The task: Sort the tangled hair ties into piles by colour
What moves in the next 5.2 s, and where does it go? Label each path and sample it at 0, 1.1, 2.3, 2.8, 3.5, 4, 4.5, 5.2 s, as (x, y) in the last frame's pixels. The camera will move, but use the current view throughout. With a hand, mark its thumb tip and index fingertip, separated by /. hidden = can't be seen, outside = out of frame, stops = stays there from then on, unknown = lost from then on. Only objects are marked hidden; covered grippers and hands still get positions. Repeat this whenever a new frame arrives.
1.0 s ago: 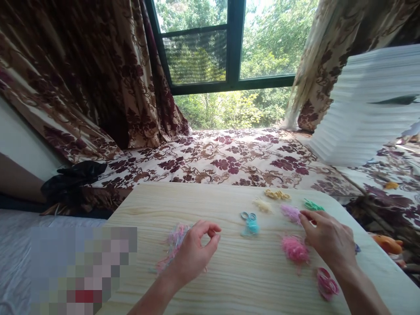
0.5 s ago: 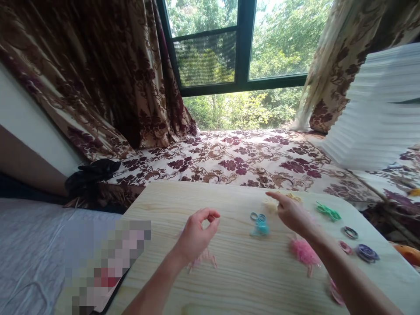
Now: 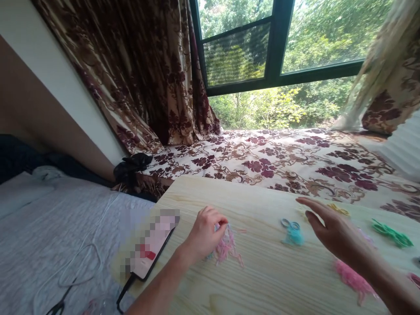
tangled bunch of pastel hair ties: (225, 245) (225, 245) (216, 250) (216, 244) (226, 252) hidden hidden (211, 239)
left hand: (226, 224)/(230, 226) (238, 229)/(241, 236) (224, 234)/(216, 220) (217, 219)/(219, 223) (238, 232)/(240, 231) (237, 234)/(239, 241) (242, 237)/(243, 244) (253, 247)/(255, 255)
right hand: (304, 212)/(293, 201) (274, 253)/(262, 250) (268, 249)/(264, 242) unknown

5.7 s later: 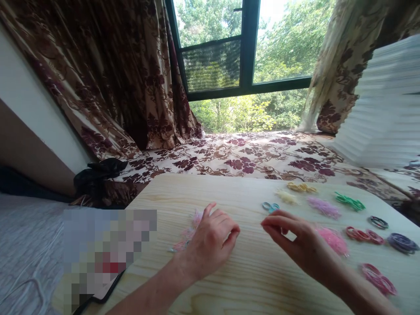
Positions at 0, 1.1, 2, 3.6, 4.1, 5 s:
small pink hair tie: (262, 225) (269, 219) (250, 240) (251, 237) hidden hidden
left hand: (234, 229)/(237, 237) (220, 220)/(223, 227) (222, 243)/(221, 249) (227, 225)/(232, 232) (226, 226)/(227, 235) (217, 227)/(225, 230)
right hand: (263, 225)/(260, 231) (274, 221)/(269, 224) (255, 239)/(250, 248) (252, 235)/(253, 247) unknown

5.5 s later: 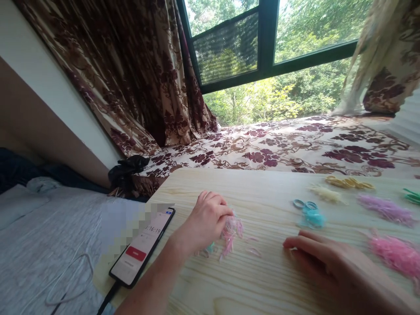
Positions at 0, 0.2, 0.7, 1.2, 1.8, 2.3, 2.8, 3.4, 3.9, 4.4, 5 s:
tangled bunch of pastel hair ties: (227, 234) (227, 231) (231, 236) hidden hidden (221, 219) stops
small lilac hair tie: hidden hidden hidden hidden hidden hidden hidden (268, 244) (268, 249) (276, 251) (278, 248)
left hand: (225, 214)/(234, 220) (221, 208)/(232, 213) (231, 217)/(243, 223) (248, 245)/(247, 242) (245, 235)/(246, 245) (252, 240)/(255, 248) (255, 239)/(264, 248) (261, 241)/(265, 237) (263, 245)/(269, 243) (265, 249)/(272, 245) (265, 244)/(269, 246)
right hand: (293, 250)/(290, 261) (291, 251)/(288, 259) (291, 251)/(286, 257) (298, 250)/(289, 259) (299, 250)/(289, 259) (299, 251)/(289, 260) (298, 251)/(288, 259) (295, 249)/(288, 260) (280, 254)/(275, 256) (280, 249)/(282, 267) (281, 244)/(290, 266)

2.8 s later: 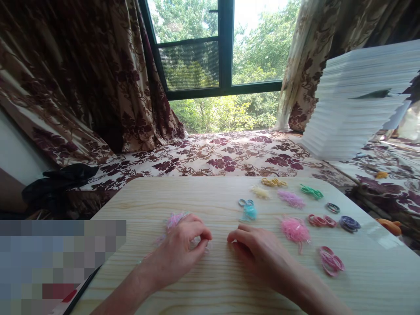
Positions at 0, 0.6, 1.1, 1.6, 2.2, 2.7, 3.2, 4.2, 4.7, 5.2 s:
small lilac hair tie: hidden (213, 241) (213, 245) (219, 245) (220, 242) (219, 244) (218, 243) (228, 232) (228, 234) (226, 239)
left hand: (204, 239)/(211, 245) (208, 240)/(212, 235) (209, 243)/(214, 239) (211, 246)/(216, 241) (210, 241)/(213, 242) (211, 243)/(211, 251) (213, 243)/(213, 253) (210, 238)/(210, 249) (191, 219)/(196, 226) (193, 221)/(195, 230)
right hand: (237, 241)/(230, 250) (235, 240)/(231, 251) (222, 247)/(219, 250) (223, 243)/(224, 258) (223, 239)/(229, 256) (223, 239)/(229, 258) (222, 240)/(218, 241) (231, 230)/(228, 239) (229, 233)/(227, 242) (227, 237)/(226, 249)

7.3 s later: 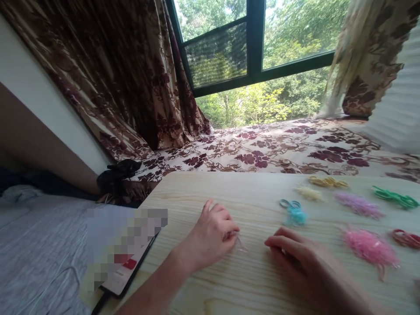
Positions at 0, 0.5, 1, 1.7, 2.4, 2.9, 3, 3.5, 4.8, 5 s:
small lilac hair tie: hidden hidden (249, 251) (257, 251) (259, 250) (271, 235) (275, 231) (376, 204) hidden hidden
left hand: (234, 234)/(239, 238) (234, 232)/(236, 241) (245, 244)/(249, 250) (250, 251)/(254, 254) (250, 251)/(253, 256) (244, 235)/(248, 235) (244, 232)/(247, 234) (245, 230)/(246, 234) (259, 246)/(257, 240) (252, 233)/(253, 234)
right hand: (272, 245)/(264, 252) (273, 246)/(264, 253) (269, 244)/(257, 239) (269, 248)/(262, 254) (269, 246)/(262, 254) (272, 235)/(272, 248) (281, 229)/(278, 238) (380, 202)/(369, 205) (262, 245)/(260, 257) (263, 242)/(266, 261)

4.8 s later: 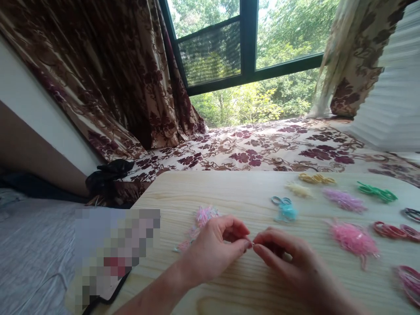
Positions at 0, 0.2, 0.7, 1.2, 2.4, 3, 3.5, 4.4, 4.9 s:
small pink hair tie: (252, 244) (256, 242) (255, 241) (254, 241) (322, 201) (371, 229) (366, 231) (366, 229) (357, 229)
left hand: (252, 242)/(250, 237) (246, 230)/(247, 231) (250, 239)/(253, 248) (248, 235)/(249, 249) (242, 231)/(240, 244) (240, 230)/(236, 244) (238, 227)/(233, 239) (235, 225)/(232, 238) (234, 225)/(231, 237)
right hand: (254, 242)/(253, 253) (255, 239)/(258, 257) (257, 238)/(266, 260) (257, 236)/(268, 258) (324, 203)/(318, 208) (370, 229)/(386, 247) (369, 225)/(382, 244) (368, 228)/(383, 244) (360, 227)/(381, 244)

